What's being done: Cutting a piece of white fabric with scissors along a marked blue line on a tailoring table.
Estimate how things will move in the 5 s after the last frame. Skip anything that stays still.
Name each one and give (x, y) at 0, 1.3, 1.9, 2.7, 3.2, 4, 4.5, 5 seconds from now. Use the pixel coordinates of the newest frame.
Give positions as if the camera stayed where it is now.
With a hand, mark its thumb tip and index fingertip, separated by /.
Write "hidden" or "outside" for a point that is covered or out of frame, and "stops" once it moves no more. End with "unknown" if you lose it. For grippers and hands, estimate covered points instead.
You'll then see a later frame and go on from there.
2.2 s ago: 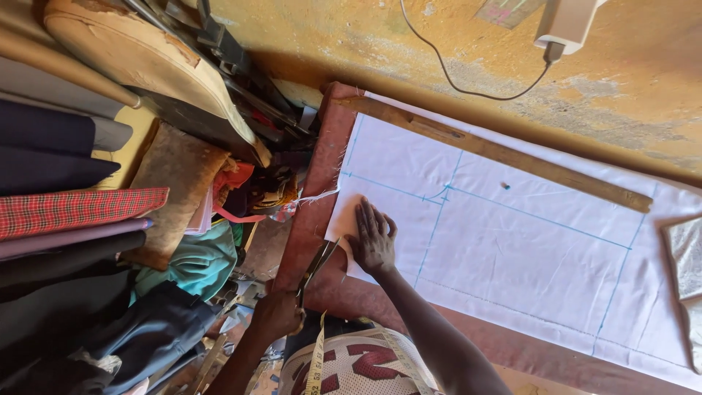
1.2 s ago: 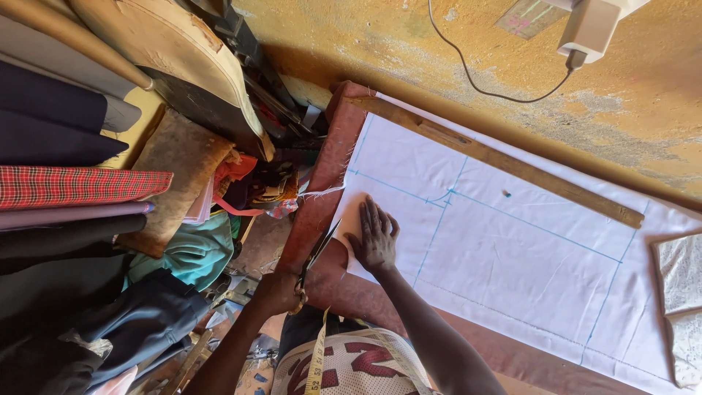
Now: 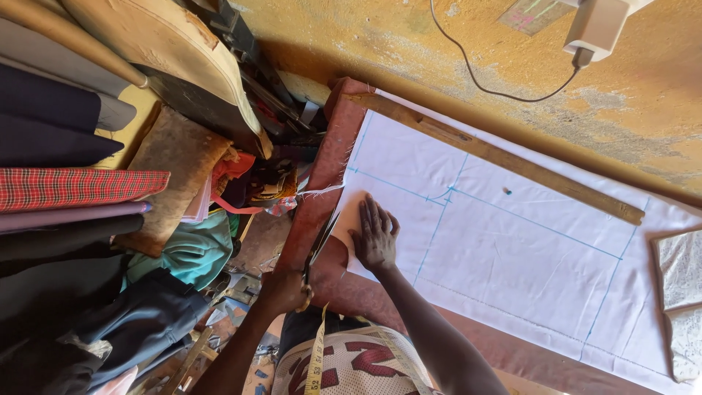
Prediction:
metal tailoring scissors: (314, 255) (336, 213) (329, 218) (338, 206) (340, 204) (303, 162) (307, 156) (311, 151)
left hand: (309, 294)/(300, 292) (326, 248)/(320, 243) (328, 247)/(322, 249) (330, 238)/(320, 238) (335, 242)/(329, 244) (265, 180)/(265, 170) unknown
right hand: (348, 230)/(362, 203) (351, 227)/(362, 203) (353, 229)/(363, 204) (349, 227)/(360, 200) (352, 229)/(363, 201) (346, 239)/(352, 226) (334, 256)/(339, 249) (338, 257)/(330, 261)

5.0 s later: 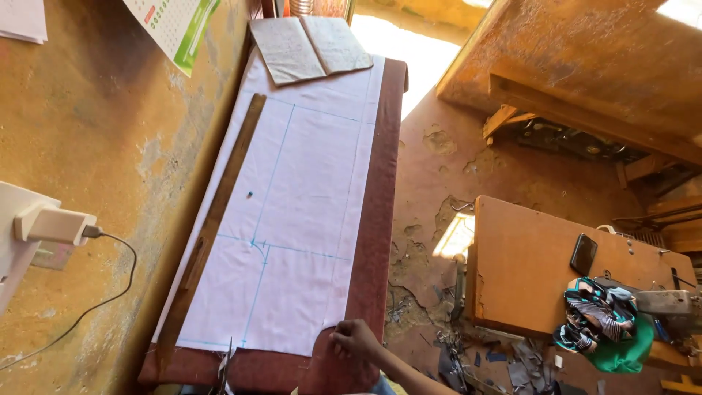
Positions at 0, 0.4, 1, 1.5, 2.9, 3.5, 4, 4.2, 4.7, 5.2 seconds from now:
metal tailoring scissors: (230, 391) (224, 389) (226, 384) (232, 378) (232, 378) (238, 356) (240, 350) (240, 344) (244, 333) (241, 336)
right hand: (329, 337)/(334, 345) (328, 340)/(331, 341) (297, 336)/(297, 299) (296, 340)/(292, 298) stops

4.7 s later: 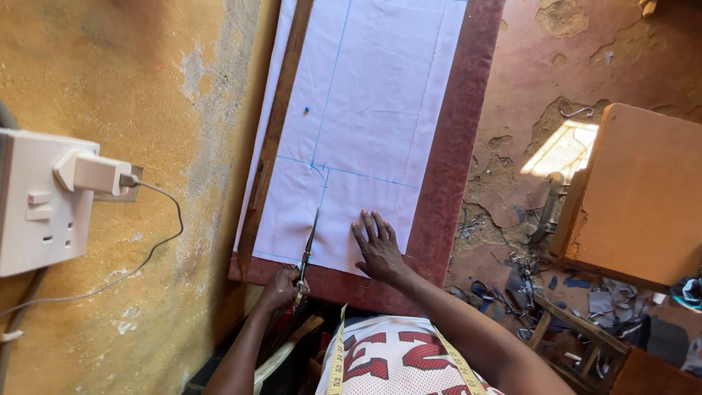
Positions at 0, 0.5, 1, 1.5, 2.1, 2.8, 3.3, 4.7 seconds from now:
metal tailoring scissors: (307, 253) (305, 255) (305, 253) (306, 256) (308, 248) (312, 236) (314, 228) (323, 221)
left hand: (303, 292)/(303, 290) (306, 292)/(306, 293) (306, 288)/(305, 289) (305, 292)/(308, 292) (305, 286)/(298, 283) (303, 275)/(303, 274) (309, 267)/(303, 266) (319, 249)/(318, 250)
right hand: (358, 265)/(353, 226) (358, 267)/(352, 224) (359, 267)/(354, 227) (357, 255)/(357, 225) (352, 232)/(357, 189) (354, 233)/(357, 189) (353, 232)/(357, 189) (361, 235)/(364, 189)

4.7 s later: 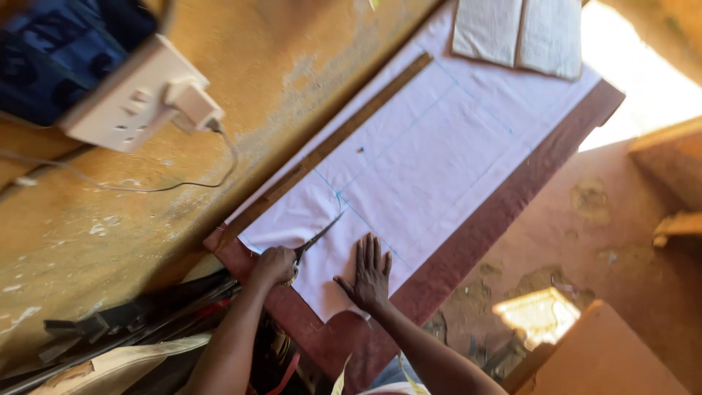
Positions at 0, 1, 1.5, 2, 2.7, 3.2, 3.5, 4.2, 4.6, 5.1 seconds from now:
metal tailoring scissors: (307, 245) (308, 244) (309, 250) (317, 238) (322, 241) (331, 241) (336, 238) (339, 221) (347, 217) (355, 215)
small blue chalk piece: (360, 150) (360, 150) (375, 170) hidden hidden hidden hidden hidden hidden hidden
left hand: (288, 266)/(287, 266) (293, 266)/(290, 269) (293, 270)/(290, 272) (307, 267)/(302, 265) (319, 273)/(314, 270) (335, 277)/(331, 278) (346, 274)/(340, 277) (356, 253)/(350, 257) (364, 250)/(369, 251) (375, 241)/(381, 243)
right hand: (333, 278)/(360, 241) (333, 184)/(324, 171) (377, 175)/(369, 171) (371, 215)/(368, 178) stops

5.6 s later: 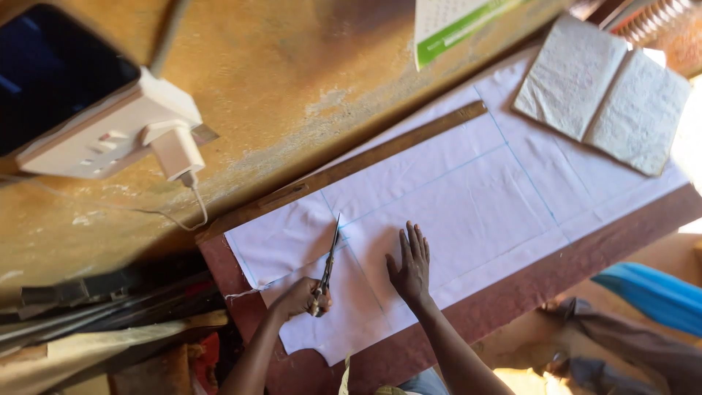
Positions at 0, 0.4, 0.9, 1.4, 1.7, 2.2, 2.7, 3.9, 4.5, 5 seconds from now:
metal tailoring scissors: (328, 267) (305, 257) (299, 242) (299, 239) (302, 238) (301, 238) (314, 233) (319, 234) (330, 227) (349, 217)
white fabric with blue lines: (439, 214) (420, 211) (421, 228) (422, 225) (423, 224) (422, 224) (424, 226) stops
left hand: (332, 306)/(328, 306) (293, 292)/(290, 287) (272, 269)/(270, 264) (274, 268)/(266, 262) (273, 267)/(268, 262) (273, 268)/(266, 261) (288, 259)/(283, 254) (293, 261)/(291, 256) (311, 259)/(302, 249) (325, 243)/(321, 238)
right hand: (389, 255)/(401, 231) (376, 261)/(400, 242) (360, 261)/(393, 249) stops

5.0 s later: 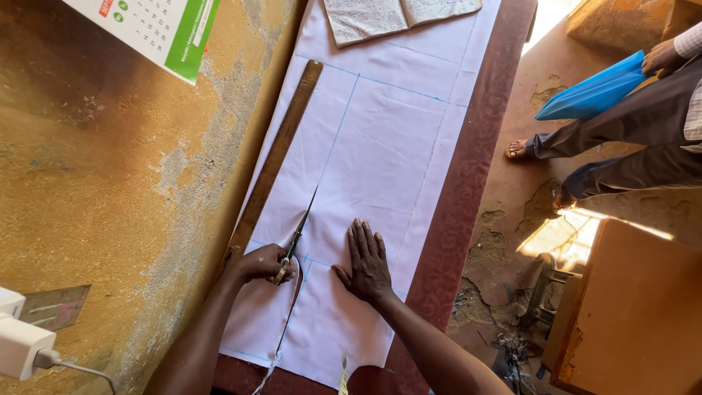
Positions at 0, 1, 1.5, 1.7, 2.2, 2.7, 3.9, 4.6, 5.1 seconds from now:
metal tailoring scissors: (295, 239) (298, 234) (303, 234) (302, 234) (301, 235) (300, 236) (303, 219) (308, 202) (311, 194)
left hand: (294, 276)/(288, 276) (302, 265)/(293, 249) (312, 266)/(300, 233) (311, 265)/(298, 233) (310, 267)/(300, 234) (309, 266)/(295, 249) (304, 254)/(299, 254) (313, 231)/(306, 231) (313, 224)/(308, 225)
right hand: (333, 266)/(349, 230) (334, 263)/(349, 227) (338, 252)/(339, 234) (312, 243)/(312, 233) (306, 228)/(307, 237) (327, 237)/(325, 241) (339, 249)/(352, 215) stops

